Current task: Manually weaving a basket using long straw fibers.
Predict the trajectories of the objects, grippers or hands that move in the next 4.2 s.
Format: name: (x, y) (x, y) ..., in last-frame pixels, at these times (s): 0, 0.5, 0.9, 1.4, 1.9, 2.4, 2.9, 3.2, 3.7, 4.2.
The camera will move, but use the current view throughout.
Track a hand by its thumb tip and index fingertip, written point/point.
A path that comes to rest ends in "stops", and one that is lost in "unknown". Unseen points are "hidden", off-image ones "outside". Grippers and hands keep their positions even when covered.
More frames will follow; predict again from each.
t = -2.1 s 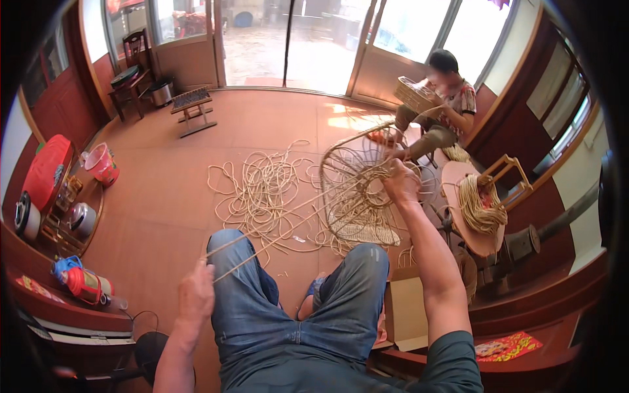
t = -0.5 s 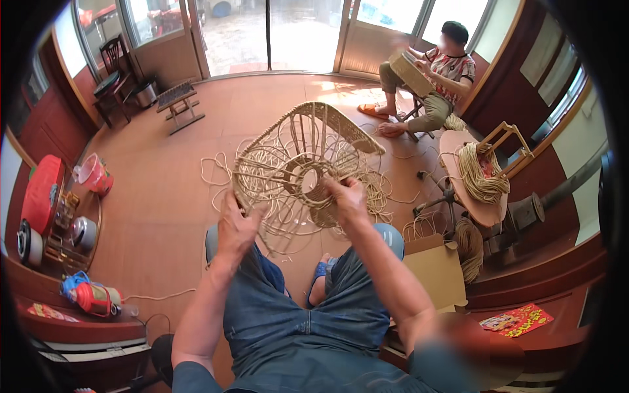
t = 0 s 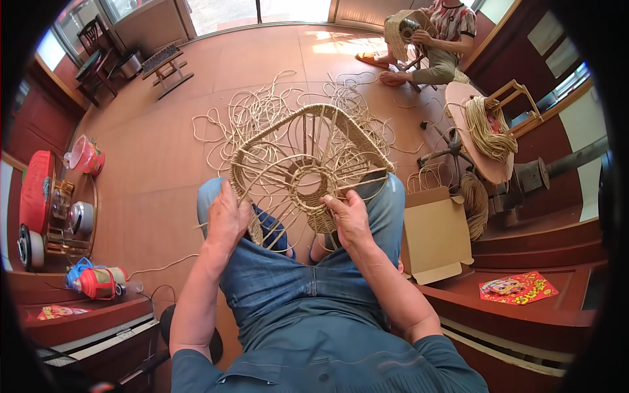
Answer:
partly woven straw basket: (310, 181) (307, 175) (307, 171) (310, 169) (309, 169) stops
long straw weaving strand: (258, 180) (249, 186) (250, 148) (275, 115) (299, 139) (285, 164) (250, 141) (261, 160) (269, 161) (274, 207)
left hand: (242, 197)/(232, 187) (215, 201)/(218, 206) (215, 115)/(212, 119) (266, 77)/(260, 80) (299, 134)/(291, 129) (281, 169)/(277, 166) (224, 119)/(225, 117) (245, 151)/(243, 151) (261, 154)/(255, 153) (257, 207)/(253, 202)
right hand: (325, 196)/(329, 184) (339, 184)/(340, 166) (315, 180)/(313, 152) (312, 172)/(308, 148) (310, 172)/(305, 149) (310, 168)/(301, 148) (299, 178)/(289, 158) (299, 175)/(291, 159) (298, 174)/(291, 160) (288, 180)/(293, 166)

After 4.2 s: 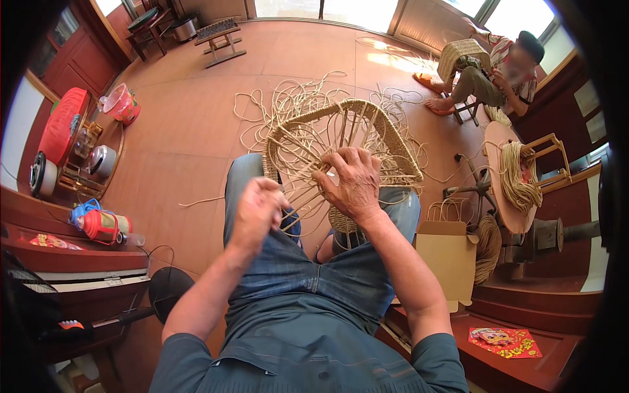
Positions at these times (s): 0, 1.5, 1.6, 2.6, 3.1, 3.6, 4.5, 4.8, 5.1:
partly woven straw basket: (337, 167) (336, 171) (334, 171) (339, 167) (336, 174) (338, 169) (335, 158) (329, 178) (328, 175)
long straw weaving strand: (298, 196) (283, 224) (272, 220) (227, 260) (305, 216) (317, 222) (314, 121) (311, 136) (312, 139)
left hand: (281, 192)/(278, 186) (303, 254)/(299, 250) (280, 250)/(277, 246) (195, 320)/(197, 326) (304, 229)/(303, 216) (307, 240)/(312, 234) (287, 110)/(293, 112) (293, 123)/(295, 124) (292, 124)/(294, 126)
right hand: (318, 174)/(326, 162) (316, 185)/(325, 157) (313, 187)/(325, 155) (335, 172)/(327, 154) (337, 175)/(324, 155) (324, 170)/(311, 158) (344, 158)/(363, 139) (339, 186)/(358, 166) (347, 181)/(356, 160)

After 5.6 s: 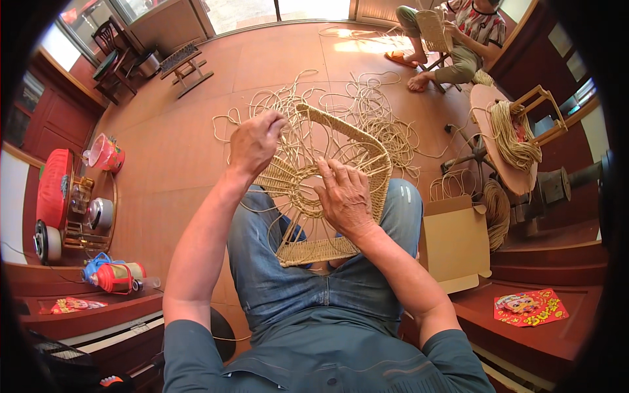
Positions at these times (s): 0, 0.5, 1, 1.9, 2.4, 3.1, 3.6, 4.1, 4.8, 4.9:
long straw weaving strand: (297, 140) (310, 135) (312, 138) (298, 136) (283, 123) (198, 236) (196, 269) (267, 198) (276, 164) (277, 164)
left hand: (284, 120)/(283, 123) (304, 123)/(301, 112) (317, 145)/(305, 108) (291, 126)/(288, 125) (277, 151)/(269, 129) (140, 269)/(135, 265) (135, 302)/(130, 306) (258, 209)/(255, 204) (261, 176)/(264, 170) (263, 174)/(264, 170)
right hand: (320, 190)/(322, 160) (314, 186)/(319, 162) (315, 183)/(319, 162) (314, 185)/(301, 162) (317, 182)/(303, 164) (295, 171)/(303, 168) (300, 172)/(308, 172) stops

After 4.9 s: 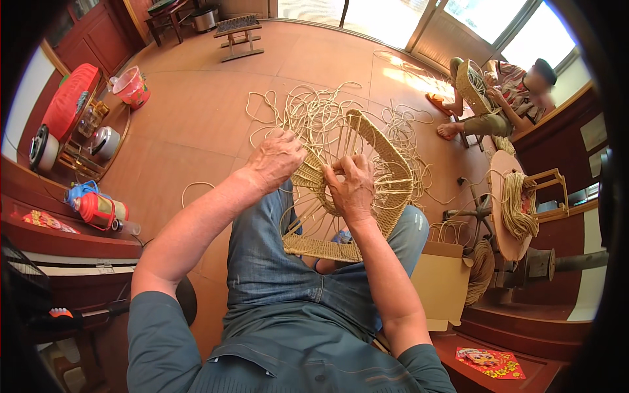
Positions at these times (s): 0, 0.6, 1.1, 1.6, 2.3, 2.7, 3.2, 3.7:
long straw weaving strand: (311, 154) (313, 157) (279, 190) (278, 161) (251, 160) (251, 155) (291, 202) (274, 234)
left hand: (294, 159)/(296, 156) (296, 167)/(301, 162) (301, 229)/(302, 226) (281, 161)/(277, 158) (279, 174)/(283, 167) (279, 175)/(282, 168) (316, 229)/(317, 225) (249, 266)/(252, 256)
right hand: (327, 168)/(338, 170) (327, 168)/(337, 170) (323, 182)/(336, 150) (319, 179)/(335, 159) (317, 178)/(334, 160) (317, 178)/(333, 161) (320, 178)/(333, 161) (342, 175)/(337, 157)

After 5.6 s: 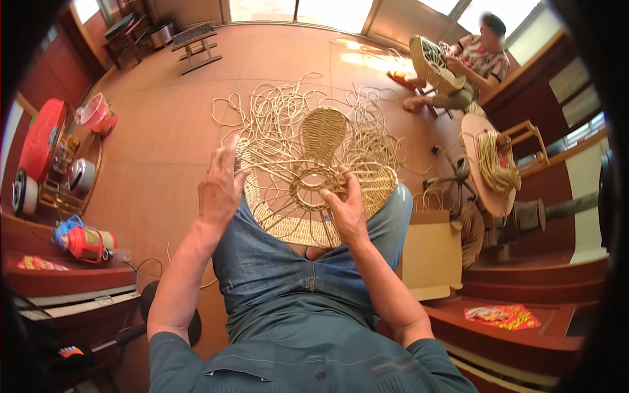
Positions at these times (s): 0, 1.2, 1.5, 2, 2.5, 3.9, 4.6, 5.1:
long straw weaving strand: (270, 164) (295, 140) (300, 136) (351, 190) (343, 236) (142, 146) (299, 163) (325, 145)
left hand: (244, 171)/(237, 139) (283, 129)/(283, 130) (294, 139)/(297, 140) (343, 208)/(341, 203) (236, 241)/(231, 241) (117, 175)/(114, 171) (290, 177)/(291, 172) (309, 171)/(315, 162)
right hand: (325, 192)/(340, 166) (304, 166)/(311, 163) (308, 149)/(311, 130) (381, 178)/(376, 193) (492, 203)/(485, 205) (302, 156)/(304, 132) (305, 154)/(309, 138) (342, 162)/(331, 168)

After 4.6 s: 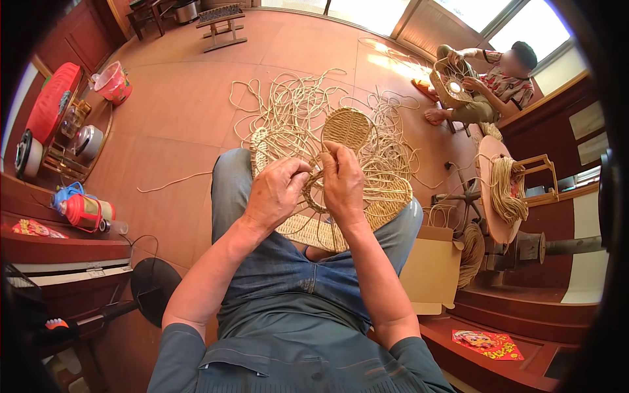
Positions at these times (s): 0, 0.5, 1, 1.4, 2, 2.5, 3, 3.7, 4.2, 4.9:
long straw weaving strand: (316, 162) (347, 149) (352, 152) (342, 149) (348, 152) (377, 172) (391, 155) (368, 134) (393, 159) (438, 239)
left hand: (305, 175)/(307, 170) (326, 173)/(333, 163) (339, 160)/(336, 155) (331, 166)/(336, 157) (332, 165)/(334, 159) (335, 174)/(343, 166) (344, 167)/(339, 167) (344, 174)/(344, 169) (356, 178)/(356, 174) (354, 177)/(352, 173)
right hand: (324, 154)/(331, 139) (361, 169)/(348, 173) (362, 150)/(367, 126) (349, 154)/(359, 102) (354, 155)/(361, 124) (403, 189)/(406, 172) (409, 160)/(423, 147) (356, 161)/(375, 128) (423, 180)/(428, 162) (517, 273)/(513, 272)

